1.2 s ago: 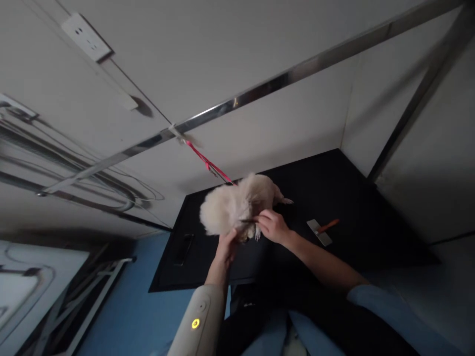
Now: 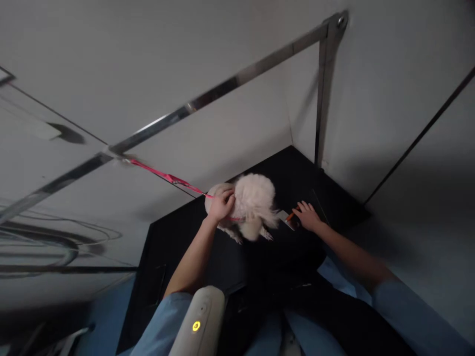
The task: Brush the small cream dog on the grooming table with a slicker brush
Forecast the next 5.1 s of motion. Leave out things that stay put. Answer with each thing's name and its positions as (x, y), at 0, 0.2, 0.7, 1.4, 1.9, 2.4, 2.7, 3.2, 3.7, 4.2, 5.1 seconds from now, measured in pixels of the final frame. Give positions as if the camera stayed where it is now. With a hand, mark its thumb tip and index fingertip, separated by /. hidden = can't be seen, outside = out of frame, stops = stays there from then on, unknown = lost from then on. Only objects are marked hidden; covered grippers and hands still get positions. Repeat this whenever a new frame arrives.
small cream dog: (242, 205) (241, 204) (241, 196) (240, 198) (238, 200) (237, 204) (240, 201) (242, 204) (241, 232) (237, 239) hidden
slicker brush with orange handle: (292, 218) (288, 213) (278, 236) (245, 187) (268, 177) (277, 210) (297, 214) (283, 211) (281, 228) (263, 224) (233, 237)
left hand: (234, 194)/(235, 193) (232, 207)/(233, 206) (247, 191)/(247, 189) unknown
right hand: (302, 216)/(295, 211) (296, 215)/(293, 214) (280, 237)/(279, 237) (264, 181)/(265, 183) (274, 182)/(273, 186) (287, 215)/(285, 216) (298, 212)/(297, 215) (294, 222)/(289, 219) (290, 232)/(282, 231) (278, 226)/(276, 228) (249, 229)/(248, 228)

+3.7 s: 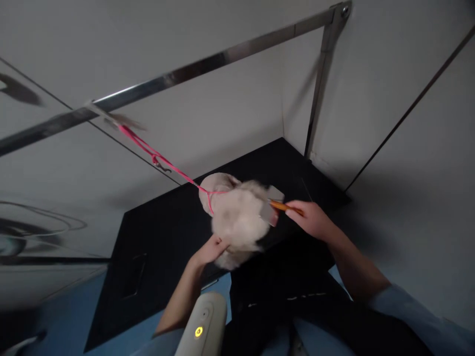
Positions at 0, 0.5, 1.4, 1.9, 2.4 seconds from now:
slicker brush with orange handle: (276, 205) (256, 205) (229, 215) (235, 191) (227, 204)
left hand: (237, 240)/(234, 245) (222, 232)/(225, 223) unknown
right hand: (283, 210)/(275, 211) (270, 208)/(267, 211) (242, 211)/(241, 210) (237, 200)/(238, 201) (237, 201)/(239, 204)

